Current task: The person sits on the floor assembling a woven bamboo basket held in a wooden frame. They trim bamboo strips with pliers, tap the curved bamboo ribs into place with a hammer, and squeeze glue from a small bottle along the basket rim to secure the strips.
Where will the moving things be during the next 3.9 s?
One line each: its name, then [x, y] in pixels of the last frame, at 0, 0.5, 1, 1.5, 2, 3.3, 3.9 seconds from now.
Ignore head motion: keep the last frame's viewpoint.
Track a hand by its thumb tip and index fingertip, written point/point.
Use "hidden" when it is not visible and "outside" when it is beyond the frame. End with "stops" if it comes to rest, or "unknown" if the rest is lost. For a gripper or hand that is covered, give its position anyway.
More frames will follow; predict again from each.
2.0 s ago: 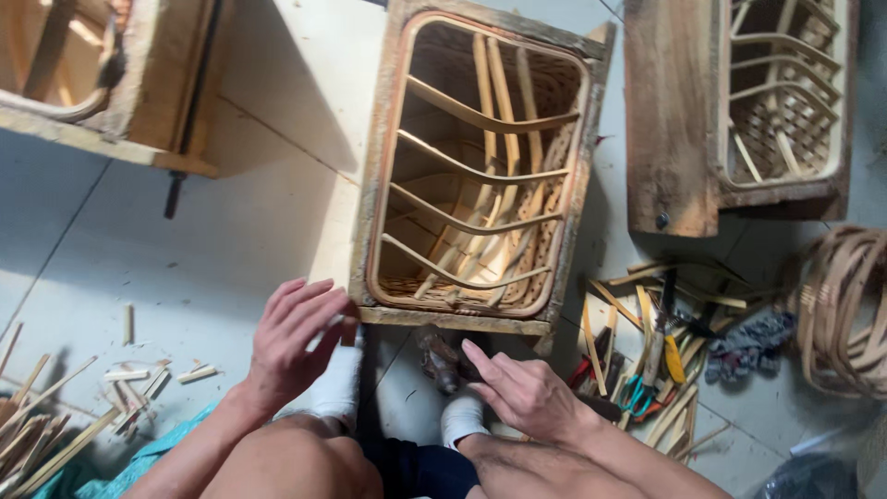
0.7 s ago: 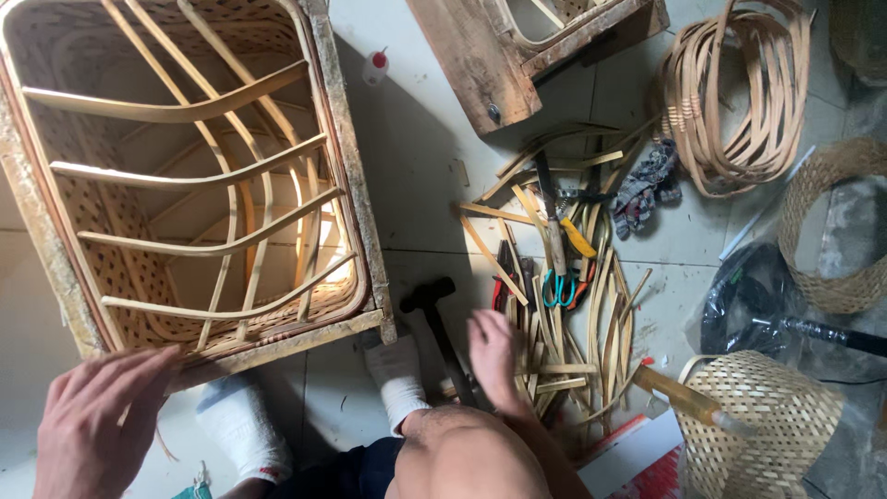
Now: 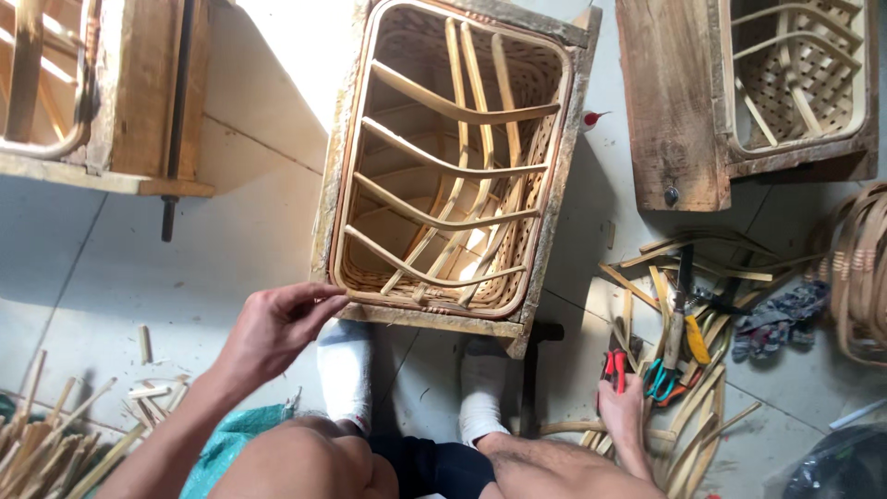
red-handled pliers: [617, 363] [575, 340] [494, 299] [503, 301] [496, 305] [411, 284] [539, 310]
left hand: [343, 301]/[346, 291] [384, 297]/[387, 309] [384, 302]/[389, 313] [389, 302]/[394, 310] [390, 301]/[395, 307] [358, 286]/[334, 235] [385, 336]/[421, 300]
right hand: [598, 375]/[613, 373] [617, 385]/[592, 336] [548, 335]/[526, 298] [574, 328]/[534, 286] [554, 322]/[540, 304] [459, 278]/[468, 266] [597, 329]/[570, 297]

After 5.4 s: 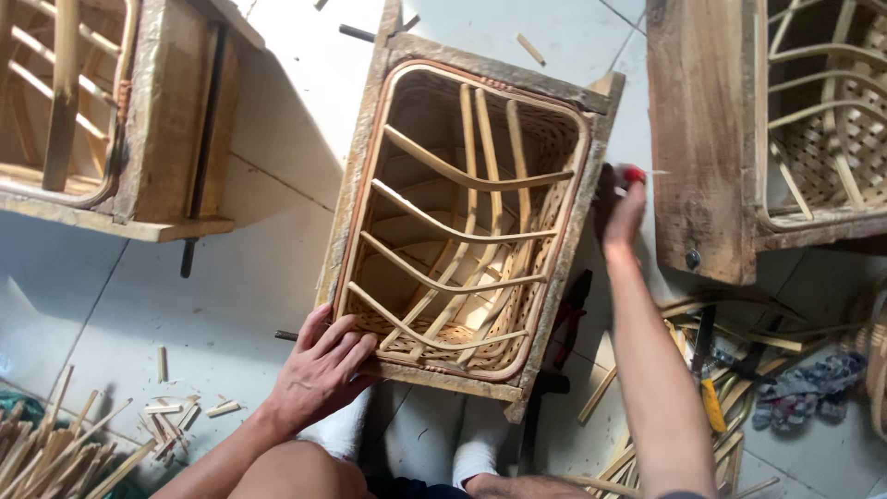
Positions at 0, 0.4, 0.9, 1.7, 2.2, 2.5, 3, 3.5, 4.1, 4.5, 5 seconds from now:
small glue bottle with red cap: [628, 180] [591, 163] [501, 99] [489, 89] [528, 102] [554, 102] [570, 113] [591, 120] [625, 125] [631, 164] [585, 228]
left hand: [372, 373]/[374, 334] [378, 313]/[360, 268] [415, 118]/[382, 80] [416, 115]/[389, 93] [409, 113]/[388, 99] [406, 111]/[384, 94] [403, 116]/[357, 70] [401, 117]/[353, 67] [399, 115]/[352, 65] [397, 114]/[351, 65] [392, 110]/[352, 65]
right hand: [606, 162]/[616, 155] [587, 184]/[610, 146] [530, 129]/[538, 90] [522, 116]/[529, 83] [548, 124]/[560, 91] [571, 125]/[580, 92] [589, 134]/[597, 105] [602, 138]/[614, 110] [627, 140]/[647, 115] [617, 181]/[634, 166] [592, 221]/[577, 233]

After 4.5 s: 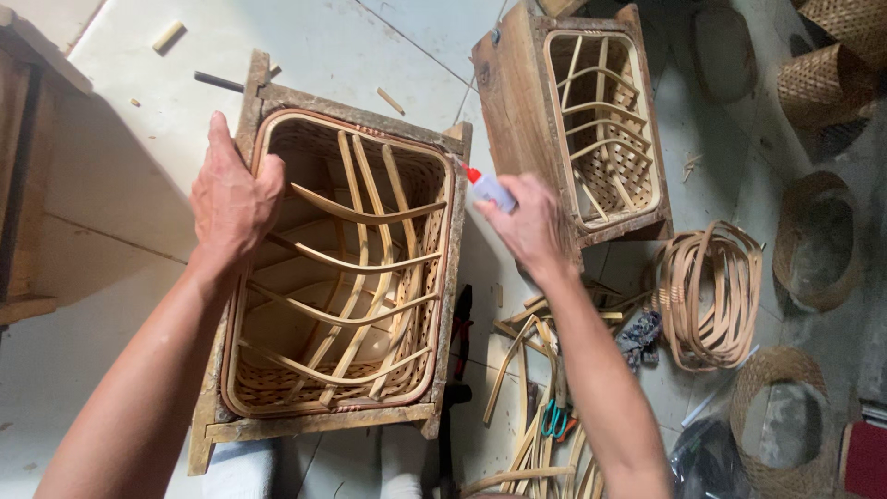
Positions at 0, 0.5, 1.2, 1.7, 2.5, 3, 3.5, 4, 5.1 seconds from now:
small glue bottle with red cap: [489, 191] [459, 247] [457, 297] [452, 354] [441, 398] [434, 443] [453, 413] [451, 418] [404, 415]
left hand: [268, 160]/[208, 112] [262, 156]/[209, 112] [263, 158]/[211, 116] [275, 144]/[216, 111] [201, 323]/[200, 295] [234, 413]/[191, 358] [267, 431]/[191, 357] [270, 428]/[195, 358] [282, 423]/[210, 353]
right hand: [479, 207]/[490, 193] [466, 241]/[455, 254] [466, 293]/[451, 303] [459, 350]/[445, 356] [446, 396]/[435, 404] [439, 439]/[427, 445] [454, 431]/[460, 392] [454, 435]/[454, 399] [408, 430]/[403, 399]

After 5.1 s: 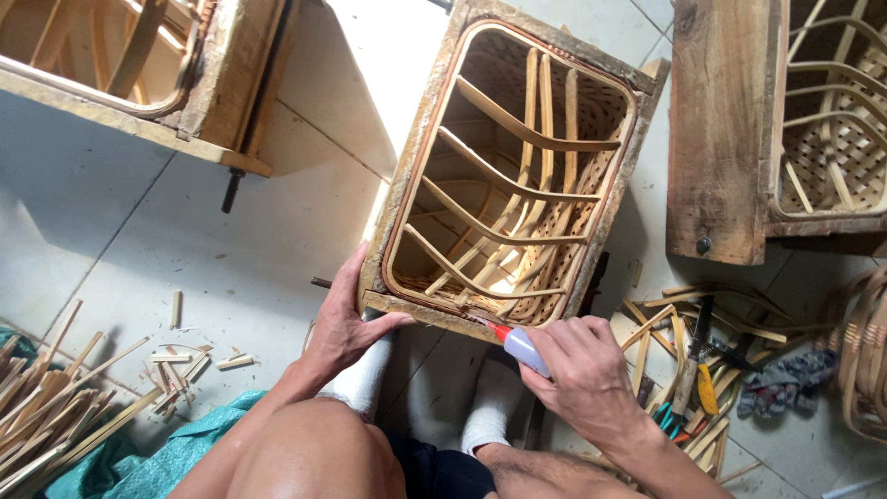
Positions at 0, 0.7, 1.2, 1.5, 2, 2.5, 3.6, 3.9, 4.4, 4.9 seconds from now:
small glue bottle with red cap: [523, 347] [486, 332] [472, 327] [485, 242] [425, 214] [452, 161] [484, 88] [503, 54] [489, 50] [496, 22]
left hand: [408, 320]/[367, 242] [413, 315]/[374, 239] [420, 316]/[380, 241] [403, 289]/[383, 245] [398, 285]/[383, 249] [398, 285]/[382, 250] [395, 293]/[378, 256] [393, 295]/[375, 258] [392, 299]/[373, 262] [389, 300]/[370, 263]
right hand: [522, 362]/[526, 330] [488, 350]/[492, 318] [478, 340]/[487, 316] [505, 250]/[485, 218] [446, 204]/[421, 186] [468, 144]/[443, 135] [501, 69]/[487, 61] [522, 36]/[502, 26] [506, 33]/[493, 22] [511, 0]/outside

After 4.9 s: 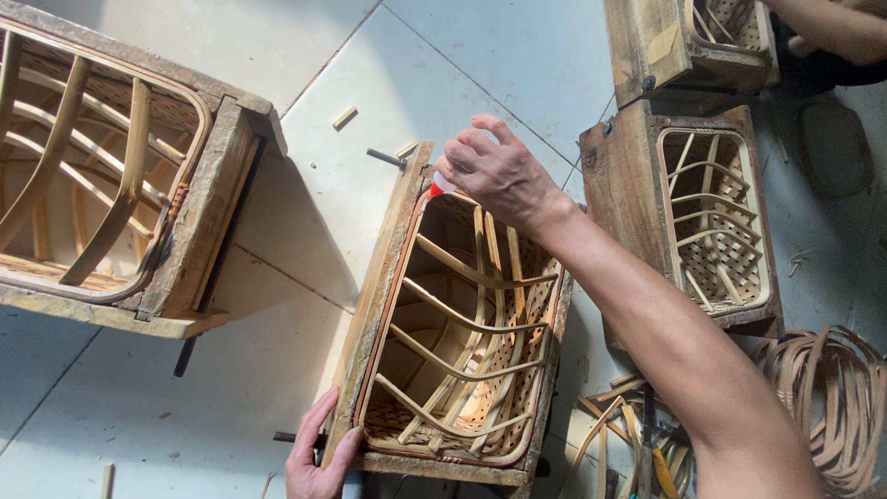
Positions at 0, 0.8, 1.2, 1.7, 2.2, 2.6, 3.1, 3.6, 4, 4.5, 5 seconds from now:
small glue bottle with red cap: [443, 182] [502, 209] [495, 204] [509, 212] [532, 225] [550, 232] [574, 234] [574, 239] [581, 243] [557, 320] [550, 317]
left hand: [354, 432]/[333, 393] [352, 432]/[331, 393] [352, 435]/[332, 394] [349, 434]/[329, 394] [346, 431]/[325, 392] [338, 433]/[319, 393] [333, 432]/[314, 392] [331, 431]/[313, 391] [329, 429]/[313, 390] [317, 429]/[303, 390] [307, 425]/[293, 388]
right hand: [455, 165]/[446, 160] [504, 228]/[514, 202] [504, 220]/[507, 196] [515, 224]/[523, 208] [537, 237]/[547, 220] [554, 244]/[565, 230] [577, 246]/[587, 225] [579, 250]/[586, 232] [586, 256]/[596, 239] [568, 318]/[546, 325] [561, 315]/[540, 327]

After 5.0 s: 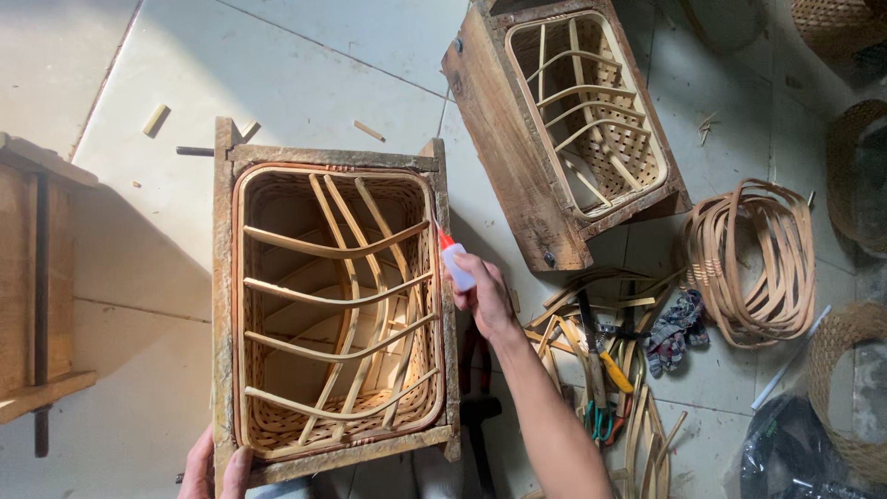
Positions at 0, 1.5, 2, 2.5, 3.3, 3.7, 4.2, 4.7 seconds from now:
small glue bottle with red cap: [456, 263] [469, 404] [468, 417] [482, 436] [469, 434] [474, 433] [451, 440] [438, 440]
left hand: [243, 447]/[218, 417] [247, 443]/[226, 414] [246, 440]/[225, 410] [261, 444]/[227, 400] [272, 452]/[231, 397] [276, 451]/[233, 397] [281, 447]/[235, 395] [288, 446]/[238, 392]
right hand: [464, 259]/[451, 277] [476, 396]/[460, 400] [474, 413]/[461, 422] [476, 457]/[478, 428] [480, 451]/[472, 414] [483, 451]/[476, 413] [460, 456]/[454, 423] [448, 457]/[440, 422]

